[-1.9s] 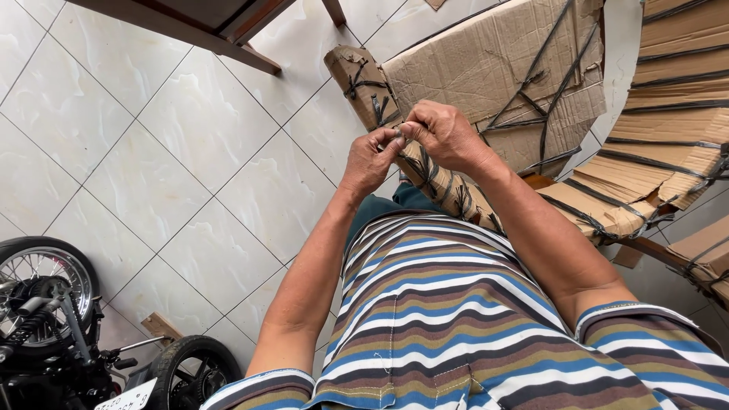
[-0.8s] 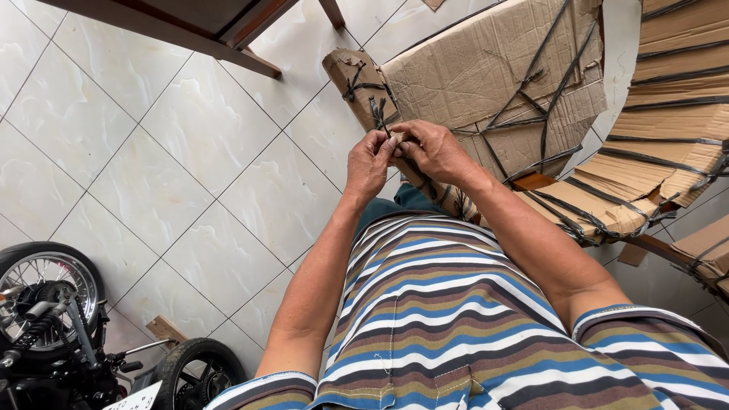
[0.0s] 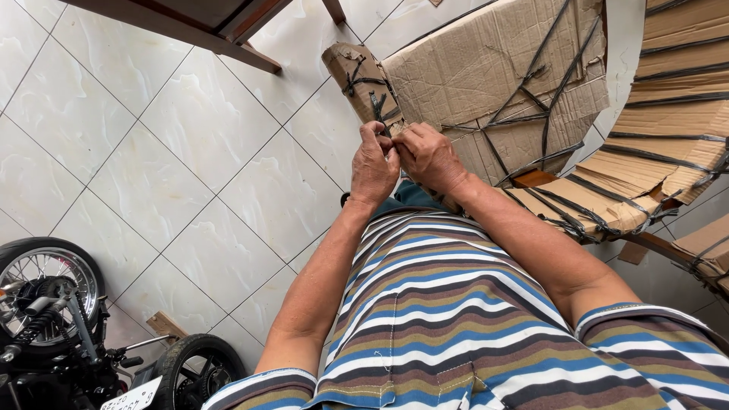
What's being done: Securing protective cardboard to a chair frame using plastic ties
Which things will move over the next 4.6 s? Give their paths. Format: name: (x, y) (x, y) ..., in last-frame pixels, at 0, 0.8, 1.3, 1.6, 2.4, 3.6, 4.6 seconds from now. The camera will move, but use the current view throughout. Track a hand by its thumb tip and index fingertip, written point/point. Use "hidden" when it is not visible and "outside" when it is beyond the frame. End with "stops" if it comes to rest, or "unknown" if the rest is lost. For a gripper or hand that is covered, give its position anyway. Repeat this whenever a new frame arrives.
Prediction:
black plastic tie: (544, 159) (544, 159) (544, 159) (544, 159) (544, 159) (556, 153) (559, 166)
left hand: (391, 152)/(381, 128) (394, 152)/(391, 145) (374, 158)/(375, 159) (363, 183)/(348, 172) (351, 215)/(351, 207) (411, 144)/(391, 157) (414, 141)/(398, 155)
right hand: (395, 144)/(395, 144) (396, 144)/(394, 149) (413, 128)/(419, 133) (464, 152)/(459, 139) (445, 311)/(440, 311) (533, 183)/(530, 183) (524, 176)/(524, 180)

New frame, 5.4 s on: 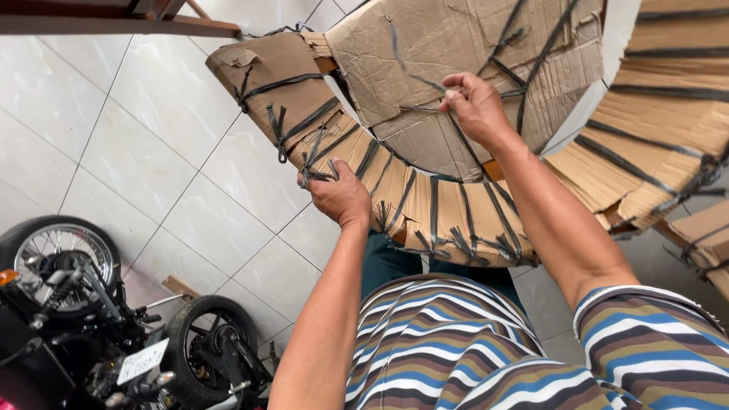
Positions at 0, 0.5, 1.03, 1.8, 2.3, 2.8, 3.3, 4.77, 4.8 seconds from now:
black plastic tie: (419, 77) (490, 169) (522, 284) (582, 275) (549, 264) outside outside (633, 27) (640, 23)
left hand: (333, 161)/(302, 173) (341, 155)/(321, 165) (438, 276)/(444, 258) (368, 189)/(391, 185) (289, 216)/(309, 204) (617, 265)/(645, 255) outside (639, 23)/(633, 29) (642, 15)/(637, 23)
right hand: (449, 92)/(442, 85) (511, 194)/(505, 171) (481, 298)/(469, 281) outside outside outside outside (664, 8)/(656, 16) (661, 10)/(654, 18)

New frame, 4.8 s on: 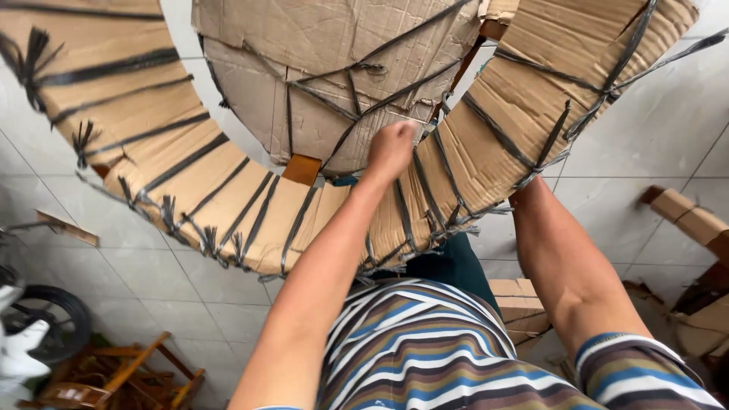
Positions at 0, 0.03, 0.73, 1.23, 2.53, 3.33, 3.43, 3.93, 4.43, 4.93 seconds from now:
black plastic tie: (424, 129) (430, 129) (474, 144) (530, 201) (526, 255) (540, 250) (541, 245) (505, 204) (486, 190) (486, 201)
left hand: (417, 129)/(420, 130) (426, 124)/(428, 128) (450, 135)/(444, 145) (477, 166)/(473, 154) (512, 259)/(516, 256) (517, 229)/(516, 221) (502, 211)/(502, 212) (513, 205)/(506, 216) (516, 161)/(479, 181) (488, 200)/(482, 190)
right hand: (455, 132)/(449, 133) (452, 132)/(446, 133) (469, 147)/(460, 153) (553, 238)/(535, 242) (548, 272)/(554, 242) (593, 263)/(579, 271) (607, 267)/(592, 275) (506, 217)/(518, 179) (490, 209)/(494, 207) (492, 199)/(482, 201)

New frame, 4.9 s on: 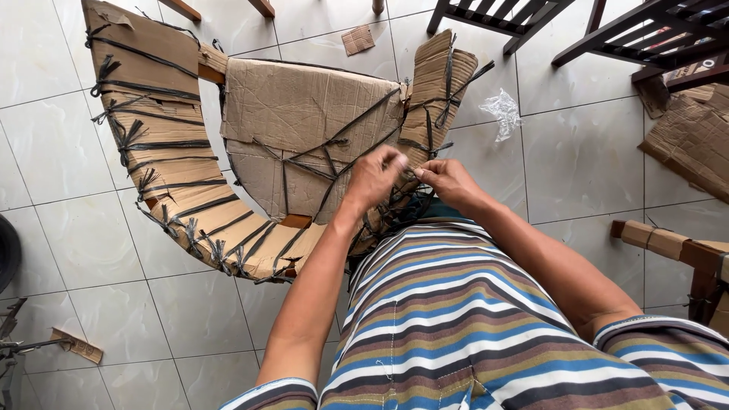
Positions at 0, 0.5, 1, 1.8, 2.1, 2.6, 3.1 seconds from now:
black plastic tie: (410, 170) (426, 173) (455, 176) (406, 147) (401, 139) (407, 146) (416, 162)
left hand: (404, 158)/(403, 160) (403, 171)/(396, 184) (426, 161)/(425, 166) (420, 165)/(418, 173) (408, 156)/(407, 159) (412, 173)/(405, 150) (411, 167)/(411, 157)
right hand: (416, 171)/(413, 178) (446, 167)/(443, 174) (497, 168)/(496, 182) (421, 162)/(417, 161) (415, 171)/(417, 165) (418, 161)/(416, 158) (420, 164)/(417, 168)

